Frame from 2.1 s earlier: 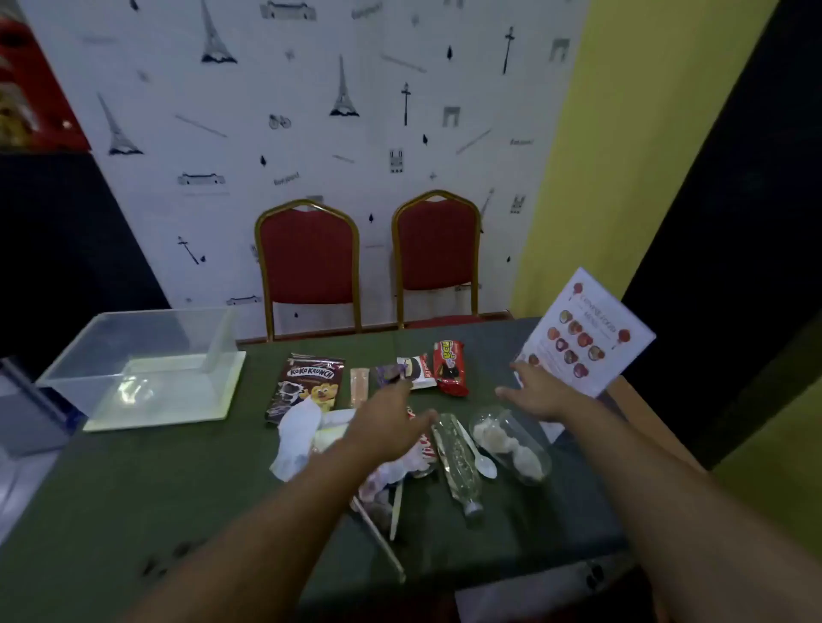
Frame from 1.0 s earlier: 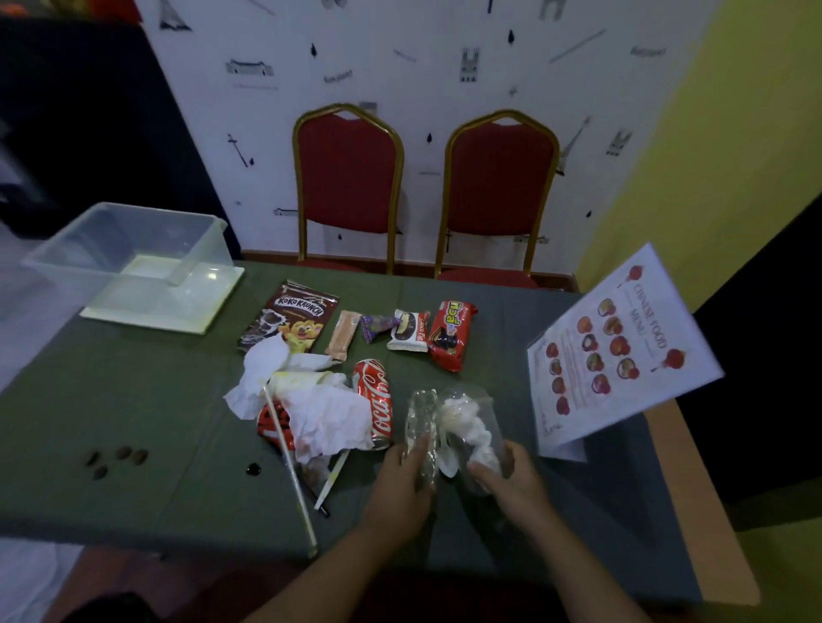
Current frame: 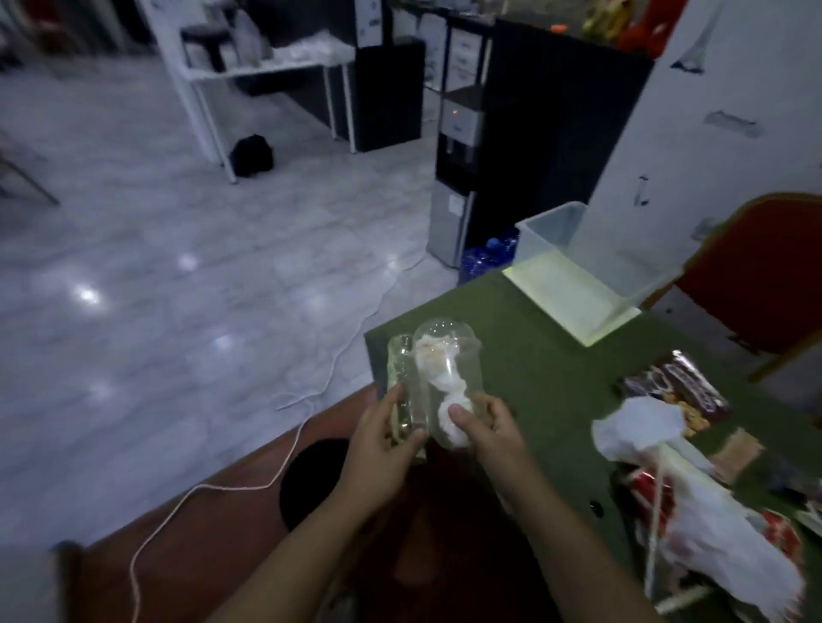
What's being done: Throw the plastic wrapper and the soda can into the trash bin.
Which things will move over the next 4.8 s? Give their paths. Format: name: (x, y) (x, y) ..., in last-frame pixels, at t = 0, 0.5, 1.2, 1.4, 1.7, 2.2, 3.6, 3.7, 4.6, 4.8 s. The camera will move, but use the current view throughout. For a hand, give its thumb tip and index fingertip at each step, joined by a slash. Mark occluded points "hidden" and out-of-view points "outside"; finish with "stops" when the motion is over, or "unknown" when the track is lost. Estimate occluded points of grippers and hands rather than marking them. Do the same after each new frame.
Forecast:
clear plastic bottle: (405, 385) (299, 460) (314, 483) (304, 482) hidden hidden hidden hidden hidden hidden
clear plastic cup with tissue inside: (448, 379) (358, 474) (355, 499) (342, 497) (342, 497) (342, 497) hidden hidden hidden hidden
crushed red cola can with a pale straw: (651, 498) (651, 498) (651, 498) (651, 498) (651, 498) (651, 498) (655, 497) (660, 500) (651, 464) (593, 423)
red and white cola can with a white tissue: (741, 546) (741, 546) (741, 546) (741, 546) (741, 546) (741, 546) (740, 550) (738, 548) (820, 524) (749, 453)
left hand: (420, 430)/(399, 381) (310, 475)/(299, 459) (320, 490)/(305, 492) (315, 497)/(303, 499) (309, 467)/(297, 466) (371, 386)/(366, 372) (672, 513)/(657, 490) (676, 514)/(666, 491) (629, 441)/(623, 430) (566, 402)/(560, 395)
right hand: (440, 413)/(450, 403) (336, 464)/(349, 471) (340, 484)/(356, 493) (341, 484)/(356, 494) (339, 455)/(349, 465) (400, 374)/(409, 378) (746, 566)/(769, 584) (745, 564)/(769, 582) outside (769, 466)/(776, 463)

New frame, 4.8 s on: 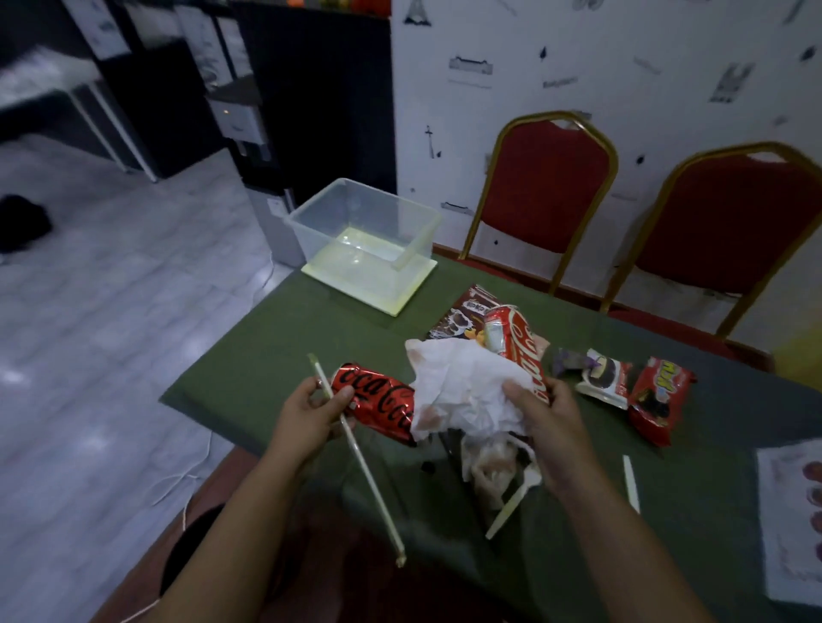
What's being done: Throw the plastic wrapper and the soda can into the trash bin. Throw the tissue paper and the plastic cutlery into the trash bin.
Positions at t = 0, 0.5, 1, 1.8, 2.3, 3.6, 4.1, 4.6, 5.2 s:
crushed red cola can with a pale straw: (375, 402) (39, 498) (8, 577) (165, 554) (178, 564) hidden hidden hidden hidden
red and white cola can with a white tissue: (483, 376) (200, 434) (158, 543) (247, 553) (248, 568) stops
paper cup with white tissues: (470, 386) (470, 386) (470, 386) (470, 386) (470, 386) (470, 386) (488, 399) (499, 409) (443, 354)
white plastic spoon: (632, 488) (632, 488) (632, 488) (632, 488) (632, 488) (632, 488) (646, 498) (636, 498) (526, 438)
left hand: (344, 394)/(336, 389) (23, 503)/(16, 509) (22, 577)/(5, 594) (179, 558)/(168, 560) (174, 585)/(163, 587) (454, 454)/(441, 395) (500, 435)/(488, 362) (504, 432)/(491, 398) (442, 377)/(416, 358)
right hand: (498, 380)/(517, 370) (178, 441)/(214, 419) (123, 545)/(162, 529) (223, 551)/(244, 550) (213, 521)/(223, 536) (574, 516)/(597, 509) (618, 527)/(637, 510) (621, 519)/(628, 507) (505, 442)/(514, 425)

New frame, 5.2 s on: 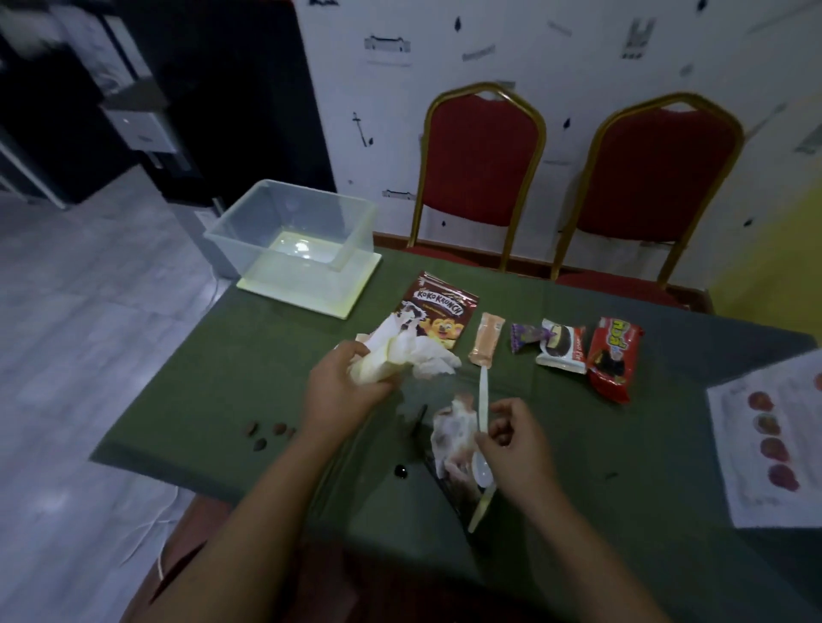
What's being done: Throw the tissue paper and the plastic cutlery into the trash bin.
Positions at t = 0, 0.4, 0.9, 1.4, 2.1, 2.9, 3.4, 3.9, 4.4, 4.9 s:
paper cup with white tissues: (396, 353) (184, 435) (59, 614) (178, 601) (230, 597) stops
white plastic spoon: (483, 434) (253, 483) outside outside hidden hidden hidden hidden hidden hidden
stained tissue with a black straw: (453, 443) (453, 443) (453, 443) (453, 443) (453, 443) (453, 443) (453, 443) (459, 438) (464, 438) (458, 427)
white plastic fork: (485, 504) (485, 504) (485, 504) (485, 504) (485, 504) (485, 504) (485, 504) (496, 477) (490, 473) (497, 465)
left hand: (393, 381)/(364, 365) (159, 477)/(123, 480) outside (140, 621)/outside outside (106, 487)/(91, 462) (416, 474)/(380, 425) (481, 479)/(453, 437) (456, 459)/(457, 453) (439, 442)/(448, 429)
right hand: (470, 434)/(475, 415) (254, 493)/(251, 473) outside/(113, 618) outside/(193, 607) (143, 612)/(156, 605) (191, 463)/(197, 446) (456, 475)/(470, 467) (476, 510)/(485, 500) (494, 502)/(505, 487) (493, 494)/(504, 477)

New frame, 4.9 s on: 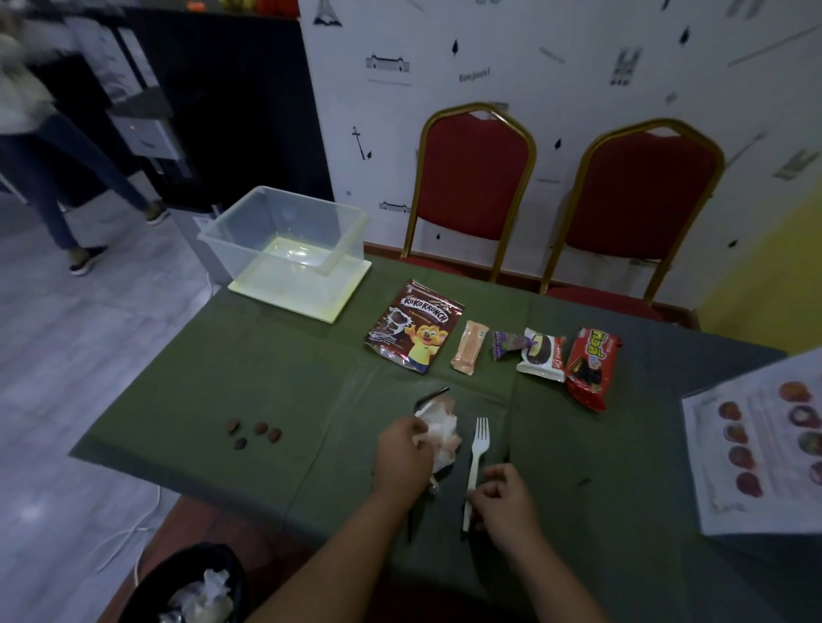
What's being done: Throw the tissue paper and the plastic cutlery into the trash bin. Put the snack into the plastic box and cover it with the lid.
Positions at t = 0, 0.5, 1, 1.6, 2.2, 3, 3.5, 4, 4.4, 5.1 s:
stained tissue with a black straw: (438, 430) (343, 407) (47, 508) outside outside hidden hidden hidden hidden hidden
white plastic fork: (475, 469) (411, 437) (158, 479) (70, 618) (162, 614) hidden hidden hidden hidden hidden
left hand: (419, 444)/(428, 432) (320, 419)/(327, 403) (33, 527)/(26, 507) outside outside outside outside (122, 414)/(116, 395) (184, 362)/(170, 344) (213, 207)/(200, 202)
right hand: (470, 497)/(481, 481) (406, 464)/(410, 452) (184, 511)/(182, 498) outside (177, 620)/(182, 612) (58, 595)/(81, 580) (67, 525)/(65, 518) (244, 432)/(244, 424) (298, 391)/(297, 384) (303, 254)/(306, 252)

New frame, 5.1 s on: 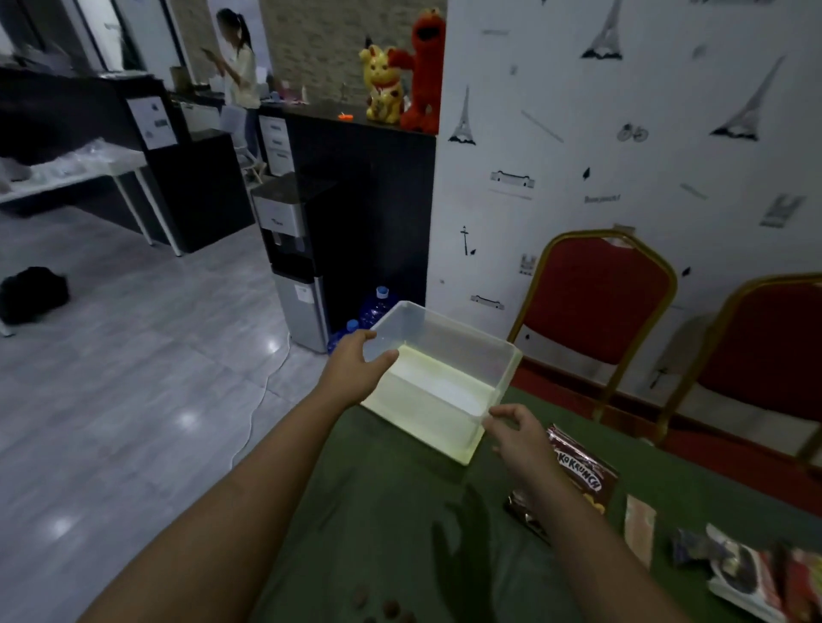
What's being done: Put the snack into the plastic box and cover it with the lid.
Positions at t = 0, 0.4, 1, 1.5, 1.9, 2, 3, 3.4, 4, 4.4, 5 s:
clear plastic box: (434, 376) (438, 374) (442, 373) (569, 520) outside outside outside outside stops
left hand: (395, 348)/(375, 333) (396, 329)/(378, 320) (403, 328)/(390, 321) (515, 487)/(491, 456) outside outside outside outside (563, 472)/(536, 449) (563, 457)/(552, 464) (567, 470)/(563, 480)
right hand: (484, 416)/(485, 412) (479, 390)/(481, 387) (508, 403)/(507, 394) outside outside outside outside outside (696, 558)/(694, 543) (610, 498)/(600, 496) (603, 488)/(594, 486)

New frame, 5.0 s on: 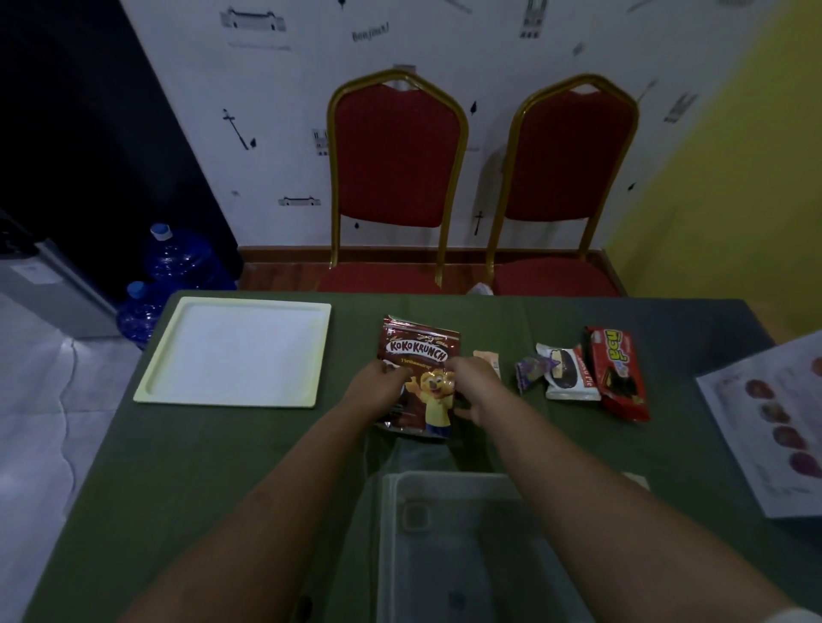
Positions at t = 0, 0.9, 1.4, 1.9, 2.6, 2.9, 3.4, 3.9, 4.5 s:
brown Koko Krunch packet: (417, 378) (479, 548) (478, 541) (461, 538) (461, 552) stops
small tan snack bar: (487, 364) (487, 364) (487, 364) (487, 364) (487, 364) (487, 364) (489, 389) (481, 402) (506, 395)
small purple snack packet: (532, 371) (532, 371) (532, 371) (532, 371) (532, 371) (532, 371) (527, 366) (520, 372) (614, 460)
left hand: (410, 366)/(410, 377) outside outside/(485, 614) outside/(470, 590) (589, 466)/(531, 411) (556, 398)/(507, 361) (521, 385)/(486, 345) (491, 382)/(481, 358) (533, 426)/(518, 384)
right hand: (448, 365)/(440, 368) outside (528, 618)/(521, 619) outside (618, 462)/(597, 445) (586, 396)/(580, 387) (526, 367)/(527, 347) (516, 375)/(520, 373) (602, 481)/(614, 464)

